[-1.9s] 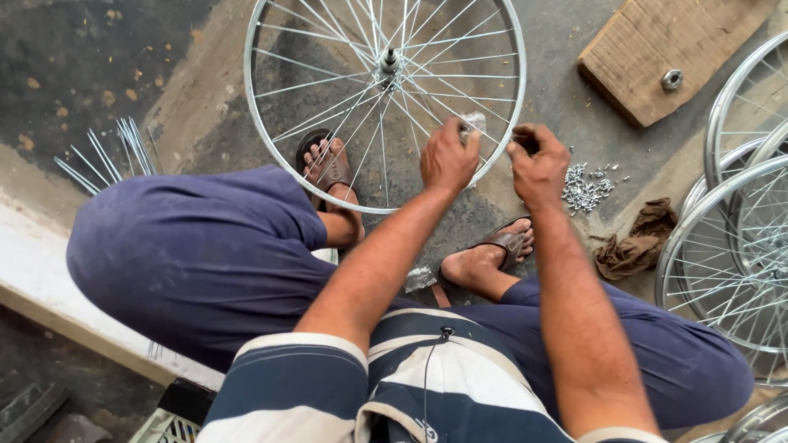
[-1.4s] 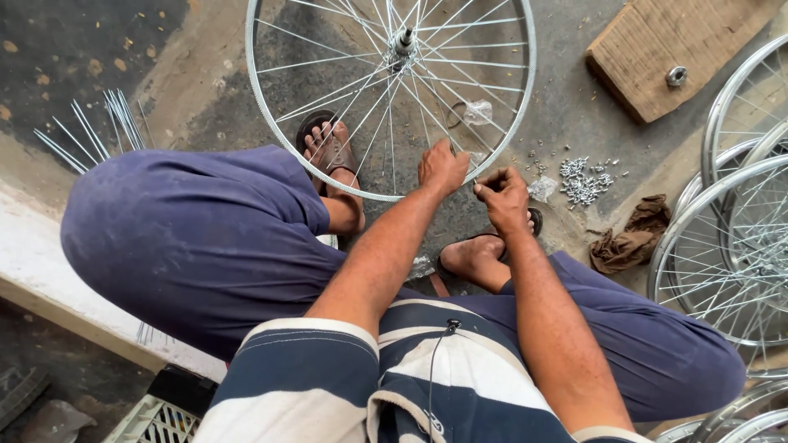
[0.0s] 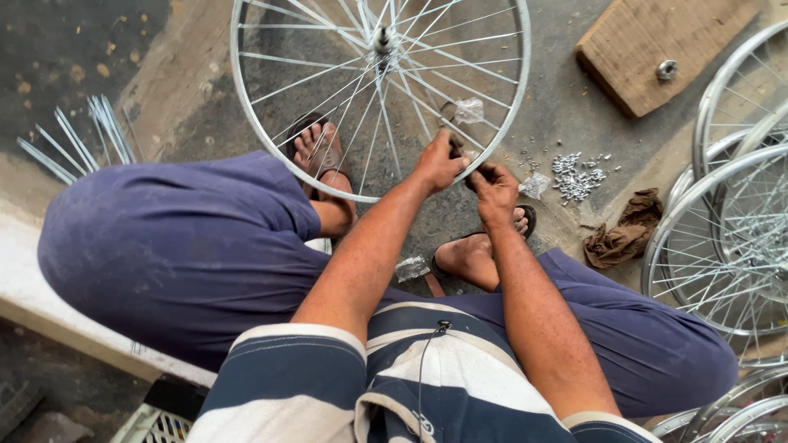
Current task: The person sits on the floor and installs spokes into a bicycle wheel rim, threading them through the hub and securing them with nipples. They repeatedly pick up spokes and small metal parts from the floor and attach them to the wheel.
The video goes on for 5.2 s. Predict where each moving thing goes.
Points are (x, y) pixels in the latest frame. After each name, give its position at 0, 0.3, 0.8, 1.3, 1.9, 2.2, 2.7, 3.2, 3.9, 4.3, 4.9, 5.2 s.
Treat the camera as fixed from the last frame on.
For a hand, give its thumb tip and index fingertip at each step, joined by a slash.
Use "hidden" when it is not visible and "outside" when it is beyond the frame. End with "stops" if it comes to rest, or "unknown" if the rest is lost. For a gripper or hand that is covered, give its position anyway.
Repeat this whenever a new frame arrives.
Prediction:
silver spoked bicycle wheel: (382, 55) (382, 52) (387, 55) (400, 51) (396, 56) (395, 53) (394, 53) (393, 55) (391, 55) (413, 70) (424, 77) (421, 75)
small metal spoke nipple: hidden hidden hidden hidden hidden hidden hidden hidden (559, 113) (586, 151) (597, 198) (599, 204)
left hand: (466, 160)/(455, 143) (471, 159)/(456, 141) (476, 161)/(457, 145) (487, 148)/(472, 138) (471, 160)/(470, 167) (477, 165)/(472, 167) (482, 161)/(473, 165) (483, 163)/(475, 165) (491, 153)/(490, 146) (541, 145)/(537, 139) (455, 139)/(446, 133) (450, 139)/(442, 132)
right hand: (472, 172)/(474, 165) (471, 177)/(474, 165) (555, 171)/(559, 166) (543, 174)/(546, 168) (549, 172)/(551, 168) (541, 161)/(543, 158) (551, 154)/(554, 146) (577, 152)/(572, 148) (574, 113)/(576, 108) (606, 151)/(607, 143) (597, 205)/(612, 195) (602, 210)/(616, 200)

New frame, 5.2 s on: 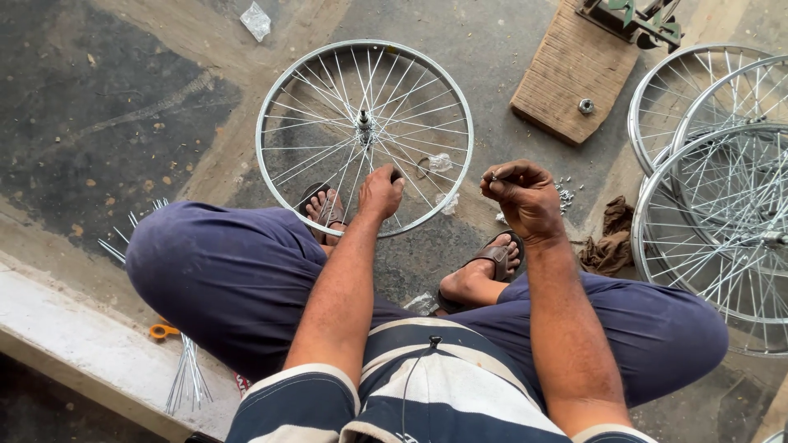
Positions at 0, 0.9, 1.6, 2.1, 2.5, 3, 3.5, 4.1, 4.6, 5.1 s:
silver spoked bicycle wheel: (364, 135) (355, 135) (359, 138) (356, 139) (337, 131) (337, 130) (345, 126) (358, 124) stops
small metal spoke nipple: (494, 180) (421, 221) (420, 226) (421, 218) hidden hidden hidden hidden hidden hidden
left hand: (402, 180)/(396, 177) (369, 169)/(353, 160) (387, 168)/(394, 173) (417, 207)/(405, 205) (417, 198)/(406, 199) (416, 198)/(405, 199) (419, 199)/(408, 198) (426, 204)/(408, 196) (430, 201)/(413, 192) (431, 199)/(413, 191)
right hand: (498, 184)/(503, 173) (424, 226)/(422, 219) (422, 228)/(420, 221) (425, 220)/(424, 213) (426, 216)/(436, 211) (423, 214)/(435, 212) (429, 211)/(440, 210) (447, 219)/(452, 212) (501, 201)/(503, 194) (501, 202)/(503, 199)

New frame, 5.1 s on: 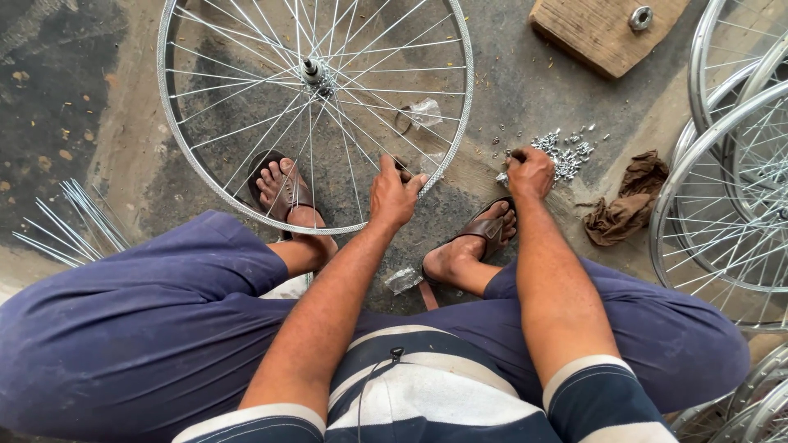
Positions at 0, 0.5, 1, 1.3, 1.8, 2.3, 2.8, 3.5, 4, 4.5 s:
silver spoked bicycle wheel: (316, 81) (322, 82) (315, 81) (314, 86) (316, 99) (308, 98) (320, 131) stops
left hand: (424, 177)/(401, 165) (426, 176)/(419, 166) (417, 191)/(414, 192) (418, 193)/(417, 189) (427, 191)/(423, 185) (423, 176)/(419, 173) (466, 176)/(465, 167) (466, 176)/(460, 169) (474, 180)/(478, 165) (413, 169)/(377, 152)
right hand: (513, 160)/(515, 155) (519, 155)/(522, 151) (572, 144)/(577, 136) (559, 140)/(566, 139) (549, 129)/(549, 133) (513, 175)/(507, 179) (480, 184)/(472, 189) (480, 181)/(477, 182) (483, 186)/(482, 177) (475, 194)/(476, 183)

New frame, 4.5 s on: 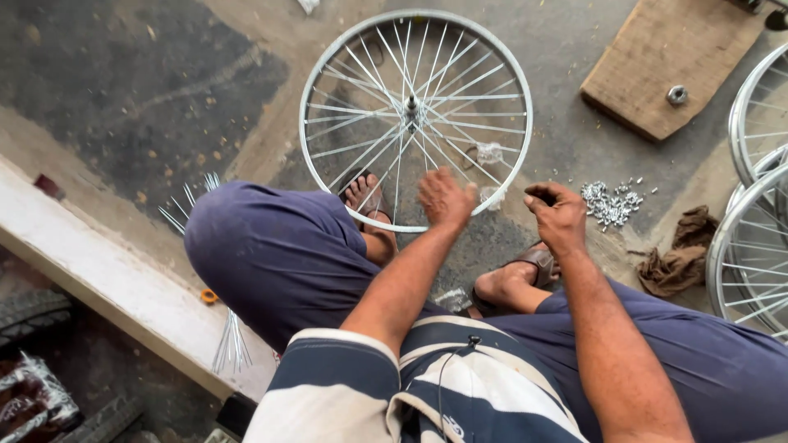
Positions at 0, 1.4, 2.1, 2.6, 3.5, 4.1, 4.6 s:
silver spoked bicycle wheel: (415, 121) (385, 106) (397, 102) (407, 95) (413, 91) stops
left hand: (475, 182)/(447, 167) (474, 177)/(462, 168) (481, 177)/(466, 164) (489, 174)/(472, 164) (493, 177)/(475, 170) (481, 171)/(488, 175) (484, 177)/(482, 179)
right hand: (527, 199)/(529, 189) (481, 188)/(493, 189) (484, 193)/(486, 183) (567, 198)/(573, 193) (547, 185)/(554, 184) (552, 181)/(558, 181) (556, 185)/(559, 178)

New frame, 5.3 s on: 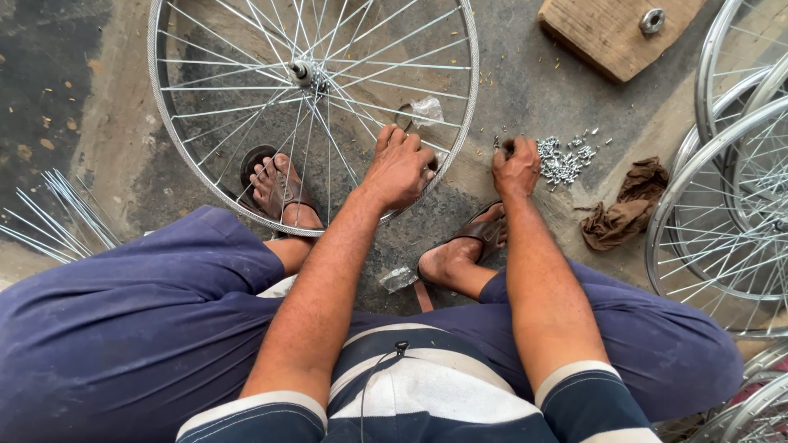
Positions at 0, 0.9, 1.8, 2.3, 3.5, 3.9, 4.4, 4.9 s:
silver spoked bicycle wheel: (314, 80) (316, 83) (316, 81) (321, 93) (295, 69) (289, 79) (301, 85) (306, 83)
left hand: (434, 171)/(430, 164) (434, 177)/(434, 163) (434, 177)/(432, 172) (432, 179)/(429, 177) (320, 108)/(303, 106) (316, 106)/(309, 109) (245, 81)/(253, 71) (344, 113)/(329, 111)
right hand: (500, 153)/(505, 150) (498, 149)/(502, 147) (544, 137)/(545, 131) (584, 140)/(600, 145) (466, 186)/(464, 178) (410, 197)/(408, 188) stops

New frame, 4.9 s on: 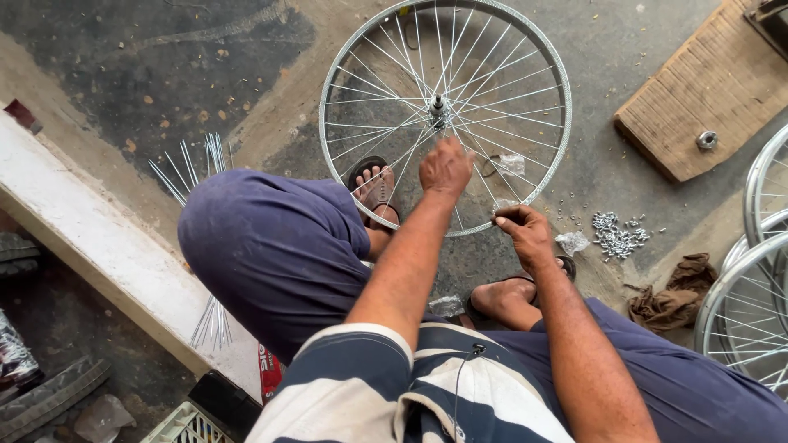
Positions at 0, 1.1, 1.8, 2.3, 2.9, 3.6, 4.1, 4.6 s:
silver spoked bicycle wheel: (445, 118) (447, 118) (440, 127) (442, 125) (427, 114) (433, 114) stops
left hand: (463, 146)/(451, 144) (439, 154)/(427, 155) (449, 166)/(443, 171) (483, 208)/(468, 196) (491, 206)/(479, 201) (495, 204)/(485, 201) (494, 206)/(495, 201) (498, 215)/(493, 214)
right hand: (498, 219)/(497, 212) (500, 223)/(498, 214) (492, 220)/(490, 212) (494, 220)/(493, 211) (499, 230)/(512, 228) (503, 221)/(516, 222) (507, 221)/(507, 214) (500, 227)/(502, 218)

